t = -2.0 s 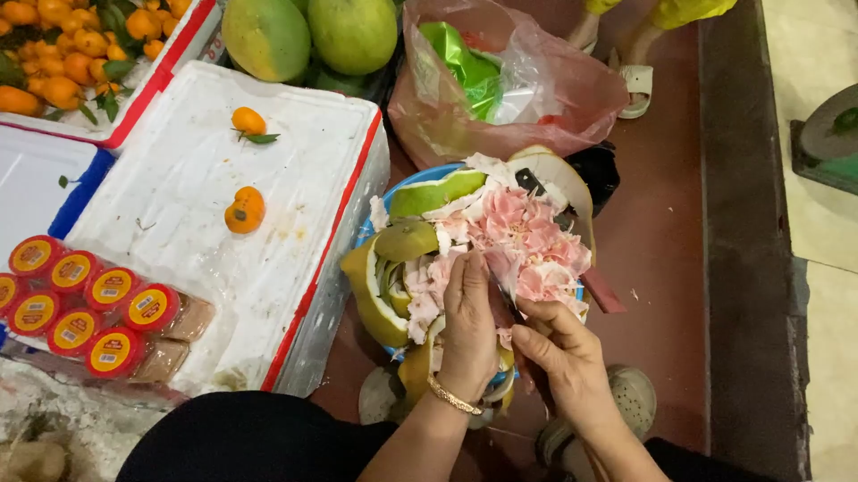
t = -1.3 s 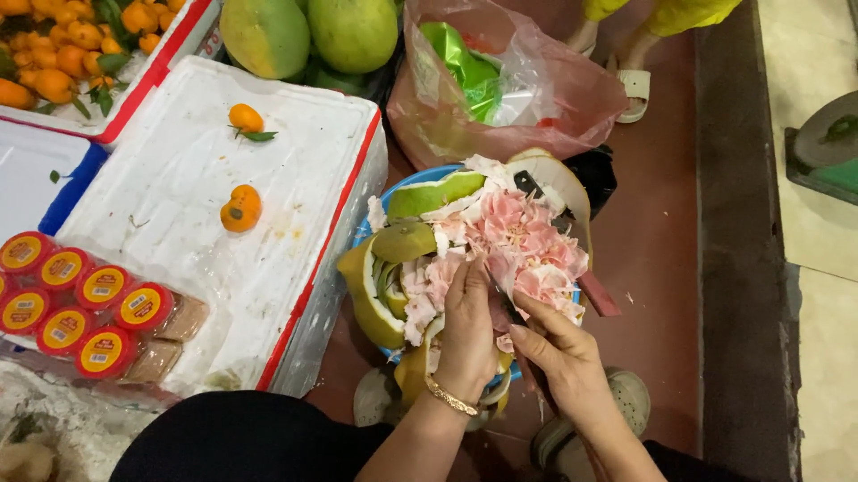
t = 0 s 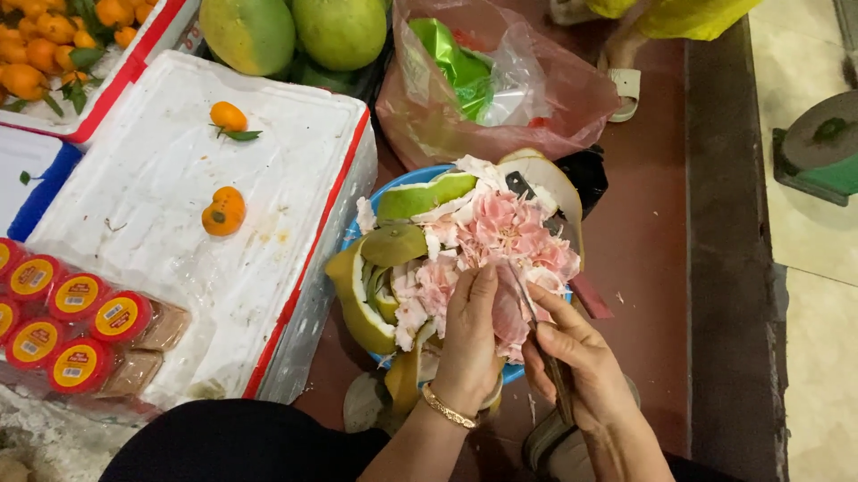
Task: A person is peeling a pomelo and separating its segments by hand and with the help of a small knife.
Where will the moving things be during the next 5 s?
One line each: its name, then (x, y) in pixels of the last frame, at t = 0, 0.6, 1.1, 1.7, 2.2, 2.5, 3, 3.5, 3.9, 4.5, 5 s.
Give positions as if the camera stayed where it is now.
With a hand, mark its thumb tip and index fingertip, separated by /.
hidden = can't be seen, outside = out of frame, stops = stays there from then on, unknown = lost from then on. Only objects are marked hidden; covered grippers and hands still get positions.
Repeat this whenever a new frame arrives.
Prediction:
small dark-bladed knife: (544, 343) (542, 339) (541, 337) (546, 334) (545, 333) (547, 331) (543, 339) (555, 337) (500, 290) stops
pink pomelo segment: (509, 311) (516, 312) (516, 310) (519, 311) (516, 311) (512, 314) (505, 312) (494, 303) (482, 292) (491, 296) (500, 297)
left hand: (487, 268)/(502, 274) (493, 272)/(509, 290) (491, 275)/(501, 295) (494, 282)/(505, 296) (489, 275)/(503, 289) (496, 280)/(512, 285) (512, 305)/(515, 281) (497, 305)/(496, 286) (497, 297)/(488, 271) (499, 309)/(504, 291) (507, 310)/(511, 284)
right hand: (540, 330)/(523, 287) (534, 324)/(525, 294) (533, 319)/(518, 290) (537, 315)/(522, 289) (537, 314)/(512, 281) (549, 312)/(519, 287) (538, 316)/(519, 295) (549, 312)/(523, 269) (511, 289)/(512, 258) (515, 297)/(520, 285) (522, 302)/(520, 287)

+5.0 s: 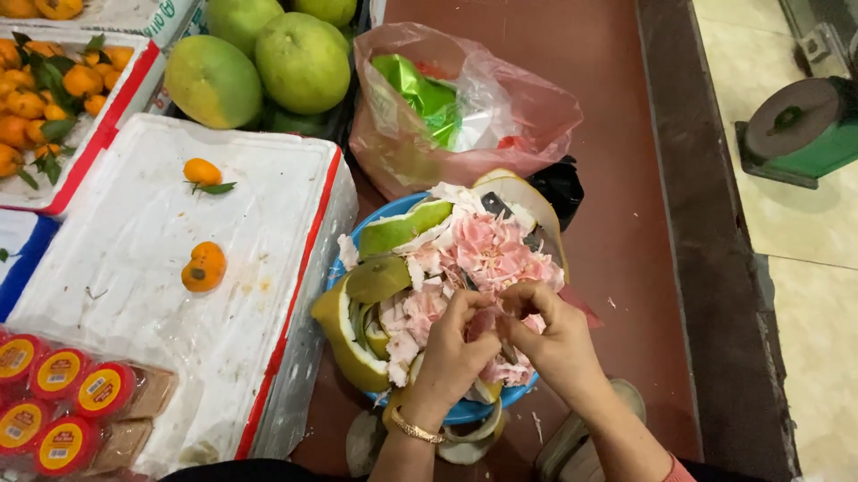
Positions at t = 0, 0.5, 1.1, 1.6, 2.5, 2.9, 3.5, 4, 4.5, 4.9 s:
pink pomelo segment: (485, 321) (505, 319) (457, 296) (461, 302) (446, 314) (467, 310) (462, 313) (457, 306) (454, 298) (476, 288)
left hand: (493, 335)/(495, 308) (503, 313)/(513, 293) (442, 287)/(460, 273) (443, 314)/(456, 276) (425, 294)/(433, 280) (455, 289)/(459, 278) (468, 291)/(467, 278) (429, 281)/(444, 268) (443, 285)/(439, 273) (469, 299)/(450, 284)
right hand: (508, 323)/(503, 309) (516, 309)/(531, 297) (509, 333)/(521, 332) (469, 320)/(474, 332) (480, 344)/(477, 336) (461, 342)/(476, 282) (483, 325)/(479, 313) (490, 317)/(490, 296) (510, 312)/(503, 304) (500, 303)/(505, 288)

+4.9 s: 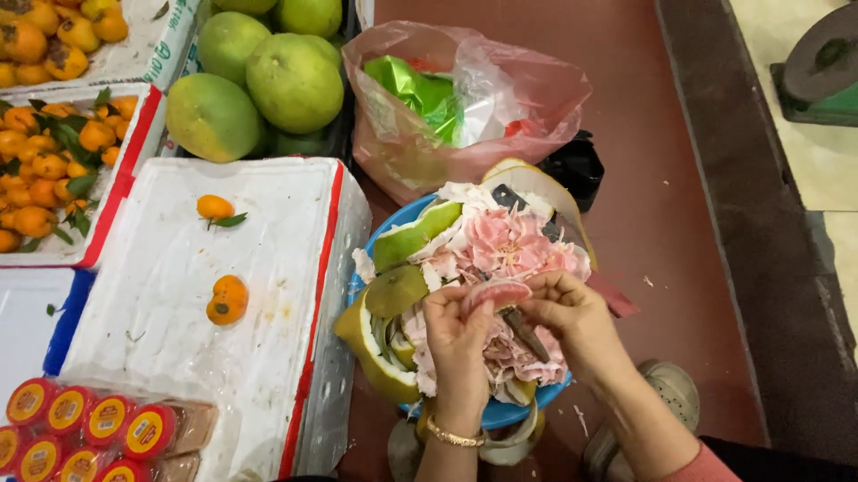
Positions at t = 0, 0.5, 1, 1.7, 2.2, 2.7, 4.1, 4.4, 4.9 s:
pink pomelo segment: (495, 296) (523, 307) (534, 317) (548, 358) (552, 374) (543, 374) (532, 324) (503, 316) (499, 317)
left hand: (489, 308)/(467, 294) (528, 317)/(512, 279) (538, 321)/(527, 290) (537, 345)/(540, 316) (545, 357)/(548, 333) (541, 354)/(547, 334) (522, 307)/(539, 299) (471, 303)/(506, 282) (480, 296)/(483, 280)
right hand: (523, 308)/(526, 291) (535, 293)/(536, 289) (539, 299)/(543, 294) (562, 322)/(557, 324) (573, 333)/(572, 340) (573, 339)/(571, 345) (544, 324)/(560, 333) (523, 344)/(526, 344) (512, 349)/(519, 354)

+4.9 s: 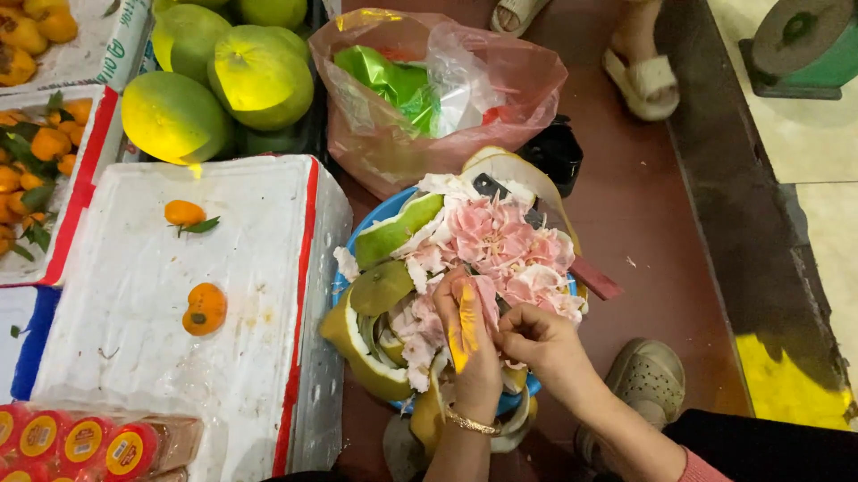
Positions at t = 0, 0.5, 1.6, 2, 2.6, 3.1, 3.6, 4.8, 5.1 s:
pink pomelo segment: (483, 308) (490, 308) (429, 322) (411, 321) (457, 323) (453, 322) (459, 319) (461, 312) (460, 312)
left hand: (462, 288)/(465, 272) (469, 283)/(483, 269) (401, 296)/(411, 281) (362, 309)/(392, 280) (436, 302)/(437, 269) (433, 296)/(440, 283) (430, 294)/(440, 278) (450, 298)/(452, 278) (448, 300)/(446, 278)
right hand: (498, 339)/(505, 343) (532, 314)/(524, 270) (531, 312)/(531, 310) (486, 347)/(498, 279) (461, 302)/(464, 307) (474, 313)/(481, 302) (469, 310)/(471, 293) (476, 317)/(489, 333) (483, 309)/(494, 321)

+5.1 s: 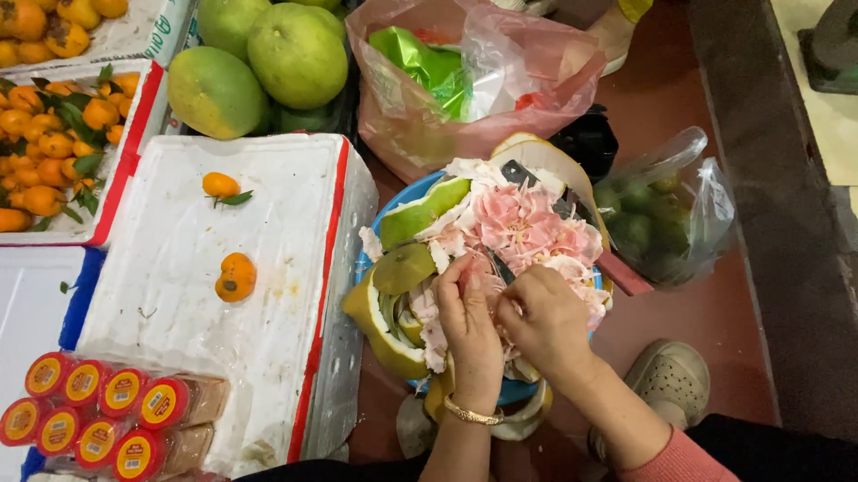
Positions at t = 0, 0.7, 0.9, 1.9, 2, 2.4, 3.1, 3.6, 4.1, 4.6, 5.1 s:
small dark-bladed knife: (517, 293) (517, 293) (517, 293) (517, 293) (517, 293) (517, 293) (517, 293) (517, 293) (529, 293) (534, 352) (529, 358)
pink pomelo segment: (483, 292) (486, 295) (484, 296) (469, 300) (470, 298) (461, 298) (488, 299) (460, 295) (464, 294) (469, 294) (473, 297)
left hand: (471, 279)/(470, 258) (462, 273)/(467, 254) (458, 277)/(463, 258) (435, 272)/(458, 267) (436, 272)/(459, 268) (430, 275)/(454, 266) (455, 273)/(478, 264) (426, 268)/(458, 267) (422, 261)/(461, 268) (446, 267)/(465, 265) (442, 267)/(466, 264)
right hand: (506, 292)/(516, 304) (501, 306)/(501, 295) (498, 310)/(494, 307) (495, 326)/(488, 320) (489, 329)/(485, 316) (509, 317)/(513, 318) (485, 312)/(495, 291) (597, 263)/(603, 248) (530, 312)/(535, 286) (545, 370)/(532, 321) (542, 374)/(532, 322)

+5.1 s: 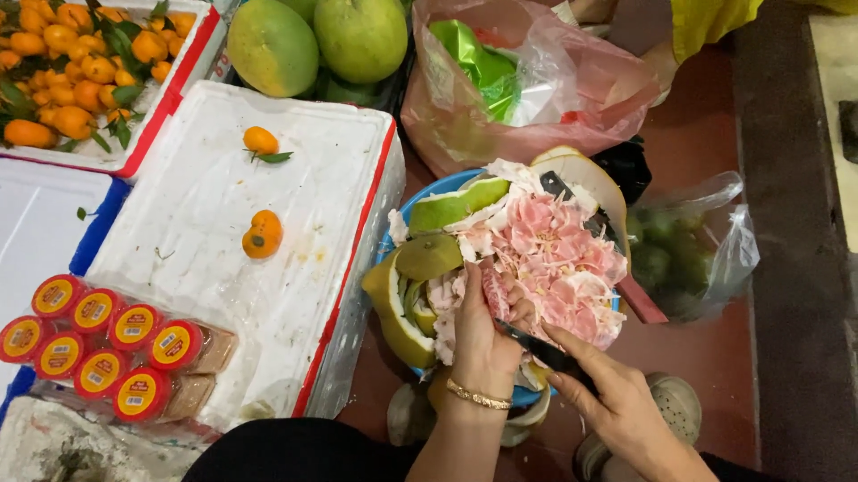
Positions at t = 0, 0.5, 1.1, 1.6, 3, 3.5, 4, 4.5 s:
small dark-bladed knife: (556, 357) (537, 347) (591, 351) (553, 354) (563, 347) (549, 342) (554, 337) (592, 340)
pink pomelo segment: (495, 293) (504, 296) (520, 305) (509, 299) (520, 299) (514, 295) (527, 299) (537, 315)
left hand: (470, 258)/(493, 260) (479, 263)/(498, 270) (494, 263)/(511, 267) (480, 262)/(500, 262) (486, 263)/(507, 258) (480, 281)/(495, 268) (491, 285)/(508, 274) (514, 283)/(521, 270)
right hand: (553, 380)/(550, 328) (540, 370)/(531, 319) (584, 335)/(561, 292) (548, 377)/(548, 323) (562, 382)/(563, 320) (540, 372)/(543, 315) (545, 368)/(539, 326) (597, 361)/(570, 329)

